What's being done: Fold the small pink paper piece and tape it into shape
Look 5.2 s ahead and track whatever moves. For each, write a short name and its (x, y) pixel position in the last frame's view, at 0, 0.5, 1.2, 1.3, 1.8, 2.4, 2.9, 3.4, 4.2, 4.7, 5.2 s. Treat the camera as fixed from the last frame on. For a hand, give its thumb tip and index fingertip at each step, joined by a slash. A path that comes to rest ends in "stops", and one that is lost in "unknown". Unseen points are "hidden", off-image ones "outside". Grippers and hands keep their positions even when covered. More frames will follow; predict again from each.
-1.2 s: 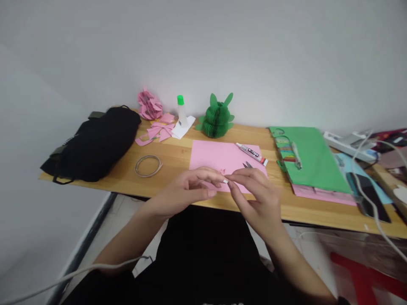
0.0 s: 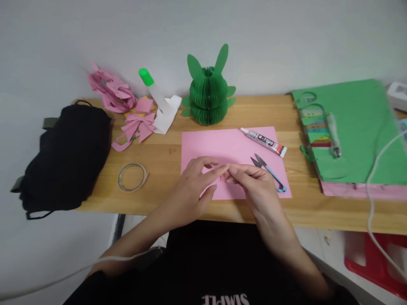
small folded pink paper piece: (223, 178) (223, 178) (223, 178) (223, 178) (223, 178) (218, 176) (219, 173) (219, 174) (236, 200) (234, 207) (235, 213)
small white piece of tape: (228, 167) (230, 166) (231, 170) (232, 171) (233, 173) (232, 161) (221, 156) (229, 156) (229, 166) (244, 169) (244, 182)
left hand: (213, 184)/(230, 168) (212, 183)/(231, 167) (216, 188)/(235, 171) (216, 188)/(234, 171) (218, 191)/(237, 175) (215, 178)/(214, 175) (213, 175)/(213, 178) (214, 169)/(215, 174) (226, 188)/(228, 192) (224, 201)/(230, 203) (223, 209)/(233, 214)
right hand: (229, 168)/(227, 168) (228, 169)/(228, 169) (230, 172)/(231, 172) (231, 173)/(230, 173) (231, 174)/(233, 176) (230, 166)/(232, 164) (220, 174)/(217, 158) (226, 173)/(229, 158) (237, 186)/(233, 167) (240, 202)/(246, 172) (243, 208)/(246, 185)

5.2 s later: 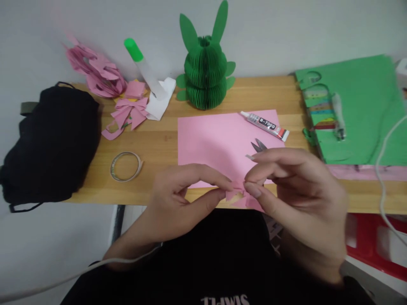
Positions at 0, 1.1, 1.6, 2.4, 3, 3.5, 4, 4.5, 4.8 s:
small folded pink paper piece: (239, 192) (242, 183) (238, 186) (238, 181) stops
small white piece of tape: (249, 158) (251, 164) (249, 161) (246, 158) (242, 159) (239, 159) (239, 160) (238, 160) (242, 164)
left hand: (224, 190)/(237, 193) (238, 184)/(241, 190) (233, 182)/(240, 184) (228, 178)/(236, 179) (228, 179)/(236, 184) (226, 178)/(232, 182) (231, 179)/(233, 181) (225, 176)/(232, 179) (228, 175)/(233, 177)
right hand: (247, 187)/(252, 158) (253, 189)/(248, 185) (253, 186)/(246, 181) (250, 181)/(245, 179) (249, 182)/(243, 181) (247, 175)/(243, 177) (248, 177)/(241, 175) (248, 177)/(243, 176) (251, 197)/(246, 187)

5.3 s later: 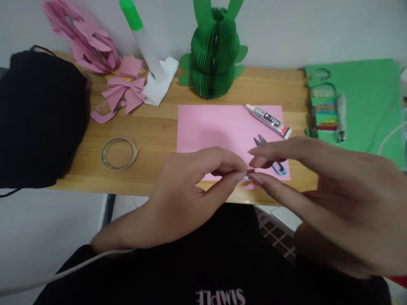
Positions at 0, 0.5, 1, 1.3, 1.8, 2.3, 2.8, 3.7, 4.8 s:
small folded pink paper piece: (249, 179) (252, 184) (253, 181) (252, 182) (250, 186) (248, 188) (243, 182) (246, 182) (248, 194)
small white piece of tape: (251, 167) (251, 168) (251, 170) (251, 171) (251, 175) hidden hidden (246, 169) (248, 179)
left hand: (238, 171)/(247, 174) (242, 177)/(249, 180) (246, 181)/(255, 175) (248, 174)/(250, 166) (249, 176)/(253, 172) (250, 178)/(257, 178) (247, 174)/(251, 172) (244, 170)/(241, 174) (252, 175)/(252, 184)
right hand: (259, 171)/(254, 159) (253, 184)/(244, 164) (257, 181)/(251, 152) (258, 171)/(253, 148) (256, 174)/(251, 149) (256, 177)/(249, 148) (249, 172)/(248, 146) (253, 172)/(255, 137) (252, 177)/(255, 144)

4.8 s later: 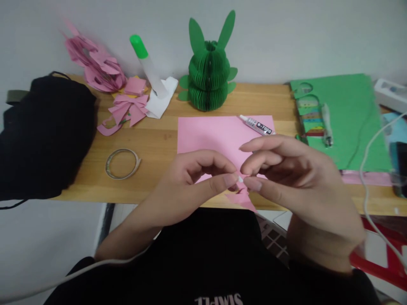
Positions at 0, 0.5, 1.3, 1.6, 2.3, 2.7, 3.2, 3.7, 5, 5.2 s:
small folded pink paper piece: (240, 194) (245, 203) (243, 204) (243, 203) (240, 195) (237, 192) (236, 188) (233, 182) (215, 163) (212, 159)
small white piece of tape: (240, 180) (244, 186) (244, 187) (244, 186) (243, 181) (242, 178) (232, 169) (224, 162) hidden hidden
left hand: (243, 177)/(243, 185) (247, 185)/(248, 188) (248, 186)/(239, 184) (249, 185)/(241, 184) (241, 183)/(240, 182) (236, 178)/(245, 182) (238, 176)/(242, 177) (221, 162)/(223, 167) (138, 118)/(137, 121) (127, 107)/(121, 109)
right hand: (243, 178)/(244, 150) (243, 186)/(244, 155) (245, 189)/(246, 153) (243, 185)/(244, 151) (241, 182)/(242, 149) (245, 177)/(247, 144) (245, 179)/(250, 143) (244, 174)/(245, 143) (214, 156)/(217, 152) (212, 153)/(214, 150)

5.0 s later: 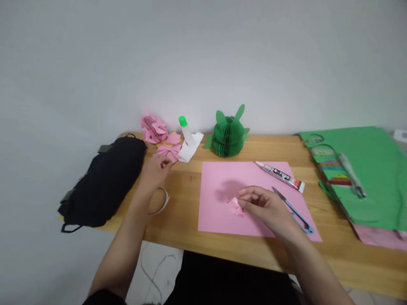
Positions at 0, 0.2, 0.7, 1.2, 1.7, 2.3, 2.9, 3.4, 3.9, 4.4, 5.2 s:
small folded pink paper piece: (236, 206) (233, 201) (234, 200) (229, 201) (230, 201) (230, 201) (229, 201) (232, 203) stops
thin roll of double-sided tape: (156, 201) (156, 201) (156, 201) (156, 201) (156, 201) (156, 201) (156, 201) (156, 201) (156, 199) (152, 204) (169, 220)
blue-handled thread snips: (293, 210) (293, 210) (293, 210) (293, 210) (293, 210) (293, 210) (293, 210) (293, 210) (287, 205) (288, 206) (276, 223)
left hand: (173, 162)/(171, 164) (166, 154)/(161, 154) (165, 156)/(162, 152) (168, 157)/(166, 152) (165, 160)/(164, 155) (181, 159)/(180, 155) (182, 156)/(181, 152) (164, 169)/(165, 165) (159, 205)/(160, 200) (160, 207)/(167, 197) (175, 218)/(175, 201)
right hand: (236, 201)/(238, 196) (233, 198)/(234, 194) (234, 196)/(235, 192) (231, 197)/(232, 194) (230, 197)/(232, 194) (230, 198)/(231, 194) (231, 198)/(231, 192) (238, 197)/(234, 202) (290, 213)/(288, 194) (283, 207)/(282, 204) (269, 220)/(264, 215)

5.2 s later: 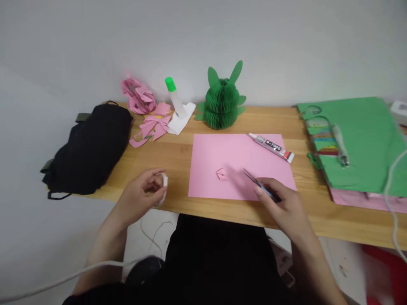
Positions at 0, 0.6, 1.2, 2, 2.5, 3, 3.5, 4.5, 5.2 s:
small folded pink paper piece: (222, 175) (222, 175) (222, 175) (222, 175) (222, 175) (222, 175) (228, 182) (236, 187) (237, 186)
thin roll of double-sided tape: (160, 188) (207, 200) (214, 203) (155, 163) (158, 166) stops
blue-handled thread snips: (262, 186) (242, 195) (240, 195) (274, 172) (273, 178) stops
small white piece of tape: hidden hidden (222, 188) (221, 179) (220, 174) (235, 171) (235, 162) (243, 167) (246, 172)
left hand: (165, 186)/(165, 171) (211, 199)/(216, 183) (219, 202)/(229, 188) (168, 169)/(172, 163) (212, 187)/(226, 171) (212, 173)/(222, 158) (220, 181)/(221, 183) (232, 190)/(231, 186) (233, 188)/(229, 185)
right hand: (256, 186)/(252, 183) (240, 193)/(238, 202) (238, 191)/(241, 208) (268, 175)/(275, 173) (224, 181)/(222, 179) (235, 170)/(233, 175) (226, 182)/(231, 162) (241, 189)/(242, 165) (238, 192)/(244, 171)

